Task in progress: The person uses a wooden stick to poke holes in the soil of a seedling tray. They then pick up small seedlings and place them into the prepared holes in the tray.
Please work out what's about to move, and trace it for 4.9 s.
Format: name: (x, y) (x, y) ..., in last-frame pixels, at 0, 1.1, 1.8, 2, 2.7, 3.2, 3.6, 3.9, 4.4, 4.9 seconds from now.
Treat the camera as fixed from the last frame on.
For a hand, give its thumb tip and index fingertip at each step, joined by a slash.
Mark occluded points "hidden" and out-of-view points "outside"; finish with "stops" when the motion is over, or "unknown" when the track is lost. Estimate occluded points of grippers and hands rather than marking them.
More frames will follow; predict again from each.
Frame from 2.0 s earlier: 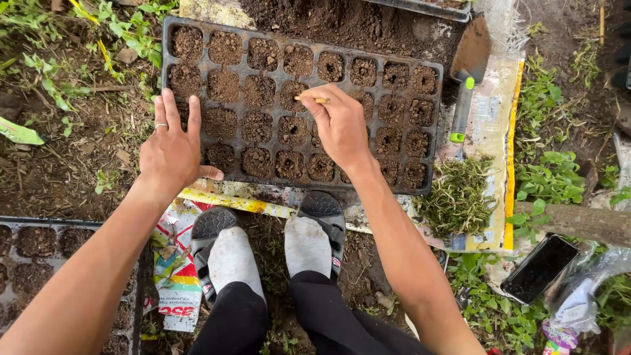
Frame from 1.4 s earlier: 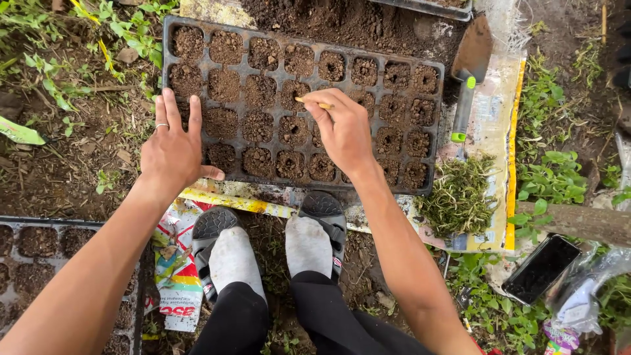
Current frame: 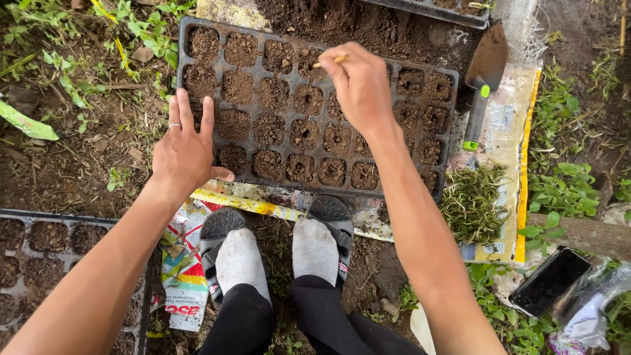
thin wooden stick: (330, 61) (329, 73) (301, 65) (296, 60) (294, 33) (287, 49) (288, 54) (309, 66) (287, 93) (297, 88)
right hand: (326, 59)/(319, 64) (324, 70)/(316, 72) (299, 63)/(293, 60) (291, 58)/(286, 57) (287, 27)/(285, 35) (283, 46)/(283, 63) (286, 51)/(282, 62) (305, 59)/(301, 69) (283, 92)/(277, 99) (295, 82)/(288, 91)

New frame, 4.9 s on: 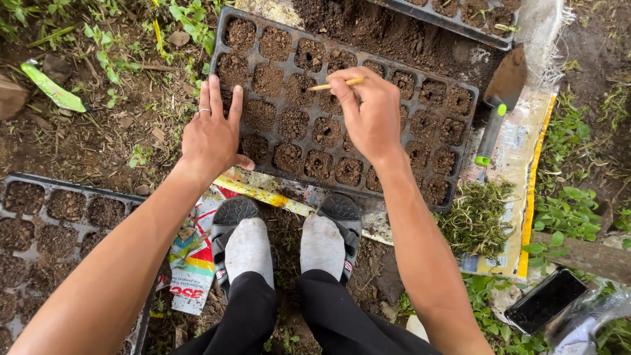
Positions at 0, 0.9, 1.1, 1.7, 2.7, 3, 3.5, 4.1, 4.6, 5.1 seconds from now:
thin wooden stick: (336, 85) (321, 97) (334, 92) (328, 126) (310, 130) (316, 131) stops
right hand: (336, 79)/(326, 88) (315, 96)/(309, 102) (333, 90)/(326, 93) (328, 122)/(321, 125) (304, 131)/(300, 134) (314, 129)/(307, 132) (308, 131)/(306, 129) (310, 131)/(307, 127) (311, 132)/(307, 129) (310, 135)/(307, 132)

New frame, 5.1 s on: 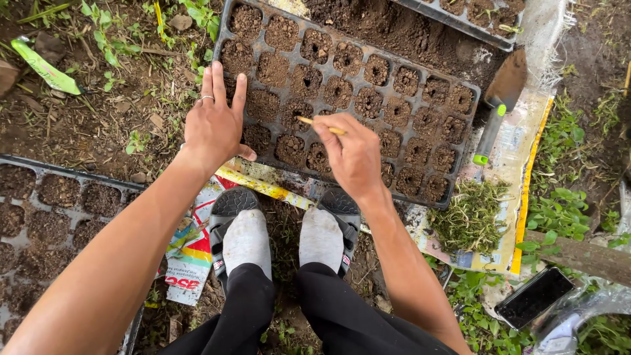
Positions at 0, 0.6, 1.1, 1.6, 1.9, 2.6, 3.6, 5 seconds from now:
thin wooden stick: (321, 125) (314, 132) (317, 130) (325, 158) (317, 164) (309, 164) (305, 161) (272, 155)
left hand: (254, 157)/(241, 73) (254, 159)/(241, 73) (255, 158)/(242, 73) (255, 159)/(242, 73) (255, 158)/(242, 73) (256, 158)/(241, 73) (255, 160)/(240, 74) (242, 158)/(206, 86)
right hand: (318, 125)/(314, 123) (309, 135)/(306, 130) (312, 132)/(309, 127) (323, 158)/(316, 156) (315, 167)/(311, 163) (305, 168)/(302, 163) (298, 161)/(296, 162) (267, 155)/(260, 152)

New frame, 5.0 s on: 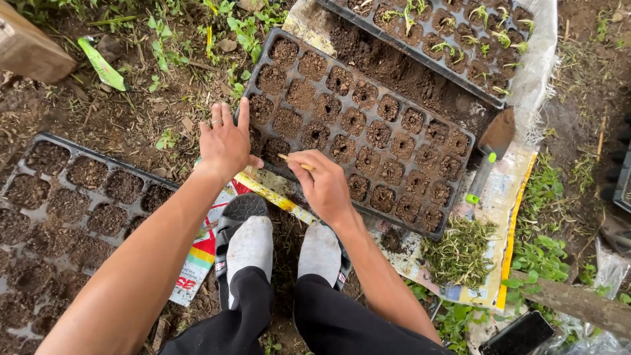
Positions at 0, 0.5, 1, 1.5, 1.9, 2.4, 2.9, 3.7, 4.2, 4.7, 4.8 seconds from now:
thin wooden stick: (297, 163) (301, 160) (293, 162) (291, 162) (291, 164) (299, 166) (312, 137) (295, 128) (287, 111) (291, 110) (294, 110)
right hand: (293, 162)/(286, 159) (299, 160)/(290, 159) (291, 161)/(283, 161) (288, 164)/(280, 163) (289, 165)/(282, 163) (299, 166)/(290, 165) (313, 134)/(305, 135) (290, 130)/(285, 127) (281, 108)/(281, 115) (286, 105)/(283, 113) (289, 106)/(286, 114)

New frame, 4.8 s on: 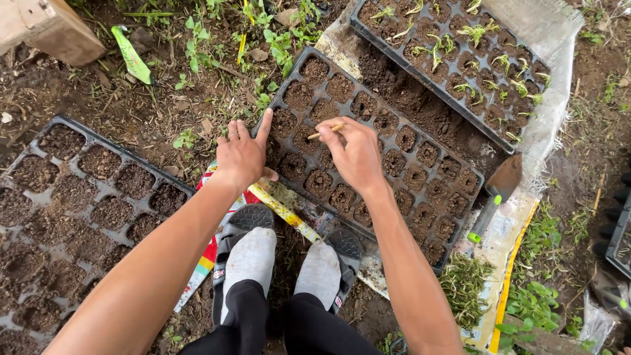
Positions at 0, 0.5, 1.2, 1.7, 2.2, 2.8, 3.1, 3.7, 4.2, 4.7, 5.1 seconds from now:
thin wooden stick: (326, 132) (336, 137) (367, 125) (352, 115) (343, 113) (346, 114) (348, 116) (350, 119) (343, 120) (388, 107) (384, 74)
right hand: (323, 128)/(317, 135) (339, 134)/(330, 138) (370, 122)/(358, 124) (354, 112)/(345, 115) (339, 111)/(331, 116) (343, 113)/(334, 115) (347, 113)/(338, 117) (350, 118)/(342, 120) (340, 119)/(332, 122) (393, 107)/(376, 108) (389, 73)/(374, 74)

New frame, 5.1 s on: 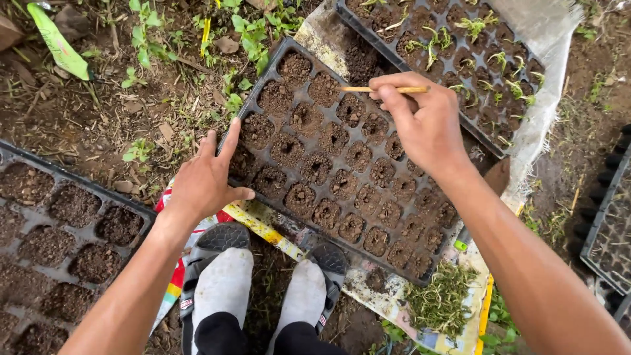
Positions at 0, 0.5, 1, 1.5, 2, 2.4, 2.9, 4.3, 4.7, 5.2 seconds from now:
thin wooden stick: (384, 90) (377, 92) (354, 95) (358, 86) (322, 65) (334, 65) (323, 70) (303, 102) (297, 101) (290, 116)
right hand: (389, 89)/(371, 88) (379, 90)/(366, 91) (352, 97)/(340, 96) (356, 87)/(344, 90) (319, 66)/(311, 65) (333, 64)/(323, 61) (320, 69)/(313, 68) (298, 103)/(289, 106) (293, 102)/(282, 103) (286, 113)/(279, 125)

